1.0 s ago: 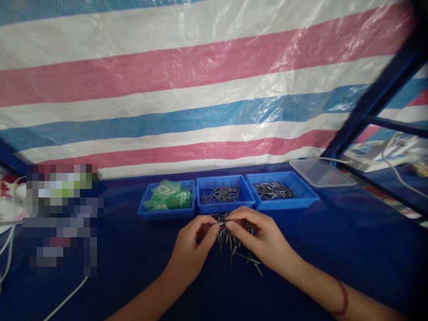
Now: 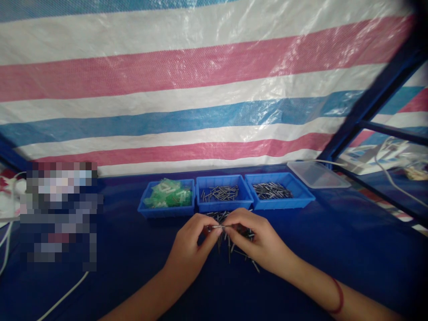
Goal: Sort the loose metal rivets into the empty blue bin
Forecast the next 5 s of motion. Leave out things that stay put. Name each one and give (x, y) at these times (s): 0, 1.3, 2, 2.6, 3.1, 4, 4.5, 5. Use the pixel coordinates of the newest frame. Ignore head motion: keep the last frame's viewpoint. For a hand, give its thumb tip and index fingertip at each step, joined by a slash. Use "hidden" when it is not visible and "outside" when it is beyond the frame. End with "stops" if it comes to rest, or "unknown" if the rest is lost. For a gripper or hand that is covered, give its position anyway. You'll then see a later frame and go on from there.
metal rivet: hidden hidden (222, 238) (221, 232) (266, 176) hidden hidden hidden
left hand: (218, 231)/(219, 231) (204, 234)/(204, 238) (221, 243)/(221, 246) (220, 237)/(218, 242) (205, 242)/(206, 234) (218, 234)/(218, 226) (219, 234)/(219, 235) (217, 233)/(219, 230)
right hand: (228, 228)/(224, 231) (231, 228)/(226, 228) (225, 237)/(224, 238) (230, 233)/(225, 235) (272, 183)/(269, 184) (224, 239)/(222, 245) (223, 240)/(223, 249) (234, 226)/(230, 229)

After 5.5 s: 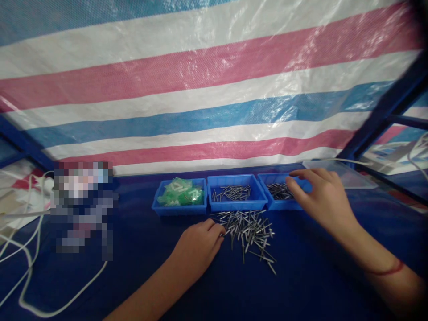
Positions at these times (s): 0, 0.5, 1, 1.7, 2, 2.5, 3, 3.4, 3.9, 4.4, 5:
metal rivet: hidden (229, 233) (237, 226) (232, 224) (278, 176) hidden hidden hidden hidden hidden hidden
metal rivet: hidden hidden hidden hidden hidden hidden (236, 229) (236, 229) (234, 227) (296, 169) hidden
left hand: (222, 239)/(225, 236) (222, 232)/(226, 236) (234, 231)/(237, 231) (231, 230)/(230, 225) (236, 249)/(231, 224) (227, 236)/(229, 236) (231, 232)/(235, 233) (233, 233)/(237, 229) (232, 231)/(233, 231) (219, 236)/(222, 228) (220, 225)/(224, 227)
right hand: (288, 181)/(289, 178) (239, 238)/(232, 232) (241, 229)/(240, 230) (246, 226)/(240, 228) (287, 186)/(284, 189) (259, 209)/(256, 210) (243, 230)/(239, 232) (245, 229)/(239, 230) (246, 229)/(240, 232) (302, 181)/(301, 183) (240, 227)/(237, 226)

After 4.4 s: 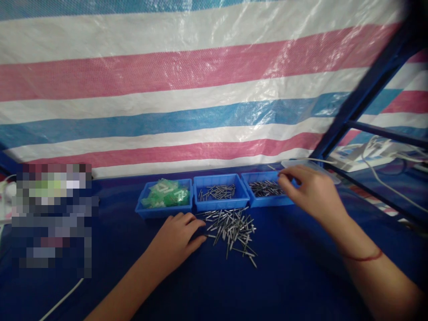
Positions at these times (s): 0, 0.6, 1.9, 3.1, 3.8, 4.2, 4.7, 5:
metal rivet: hidden (213, 224) (230, 201) hidden hidden hidden hidden hidden
metal rivet: hidden hidden hidden (216, 223) (215, 221) (239, 200) hidden hidden
left hand: (204, 236)/(207, 228) (204, 224)/(208, 227) (216, 234)/(216, 224) (211, 225)/(211, 219) (210, 223)/(211, 222) (215, 235)/(218, 234) (211, 234)/(212, 234) (211, 232)/(212, 234)
right hand: (279, 179)/(278, 181) (223, 226)/(220, 225) (242, 199)/(240, 204) (218, 225)/(218, 235) (220, 224)/(217, 226) (248, 193)/(248, 202) (253, 187)/(253, 191) (224, 229)/(224, 231)

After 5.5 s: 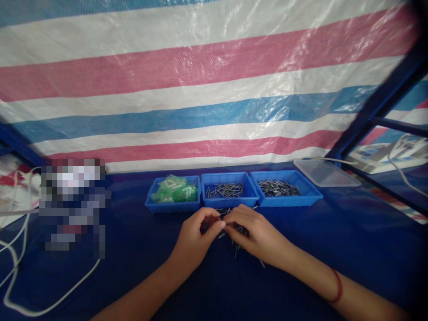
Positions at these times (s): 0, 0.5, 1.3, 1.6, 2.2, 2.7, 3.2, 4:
metal rivet: (223, 222) (223, 223) (233, 212) hidden hidden hidden hidden hidden
left hand: (221, 223)/(220, 221) (220, 221)/(221, 220) (225, 230)/(223, 223) (224, 239)/(225, 237) (222, 227)/(224, 226) (226, 230)/(228, 234) (223, 227)/(222, 224) (221, 236)/(228, 230)
right hand: (226, 227)/(223, 230) (226, 228)/(223, 232) (239, 212)/(240, 217) (277, 176)/(275, 181) (231, 225)/(230, 226) (234, 223)/(232, 227) (235, 222)/(231, 226) (255, 198)/(251, 200)

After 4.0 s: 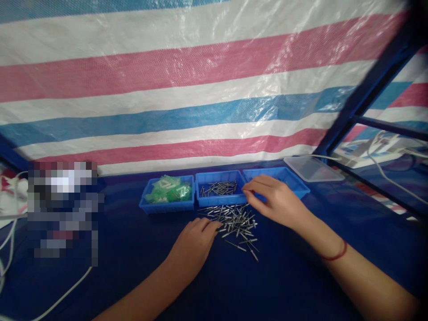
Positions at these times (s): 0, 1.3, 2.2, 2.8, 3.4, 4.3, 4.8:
metal rivet: hidden (216, 215) (264, 169) hidden hidden hidden hidden
metal rivet: hidden hidden hidden (219, 218) (217, 221) (259, 177) hidden
left hand: (215, 233)/(222, 227) (211, 218)/(213, 218) (224, 240)/(226, 244) (214, 223)/(216, 219) (213, 219)/(214, 218) (215, 226)/(217, 217) (221, 230)/(216, 210)
right hand: (247, 194)/(243, 196) (221, 220)/(216, 222) (268, 173)/(269, 177) (223, 224)/(222, 229) (219, 225)/(217, 230) (261, 174)/(261, 181) (252, 235)/(250, 213)

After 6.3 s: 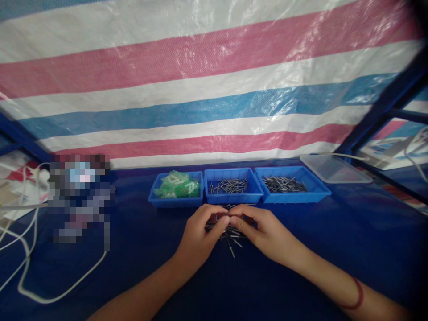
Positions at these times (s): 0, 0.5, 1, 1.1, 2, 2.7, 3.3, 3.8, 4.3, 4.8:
metal rivet: (229, 215) (229, 214) (230, 215) (231, 214) (269, 173) hidden hidden hidden hidden hidden
metal rivet: hidden hidden hidden hidden hidden (225, 216) (226, 218) (228, 215) (253, 190) hidden
left hand: (226, 220)/(228, 215) (223, 216)/(227, 214) (227, 220)/(233, 224) (228, 221)/(232, 226) (229, 239)/(228, 218) (221, 217)/(225, 219) (223, 219)/(226, 218) (222, 217)/(225, 216) (224, 226)/(225, 213) (220, 228)/(224, 224)
right hand: (230, 219)/(226, 224) (233, 216)/(232, 218) (236, 216)/(234, 217) (237, 216)/(235, 217) (279, 181)/(275, 180) (233, 227)/(227, 222) (228, 226)/(225, 229) (231, 221)/(230, 223) (264, 189)/(260, 193) (257, 194)/(255, 196)

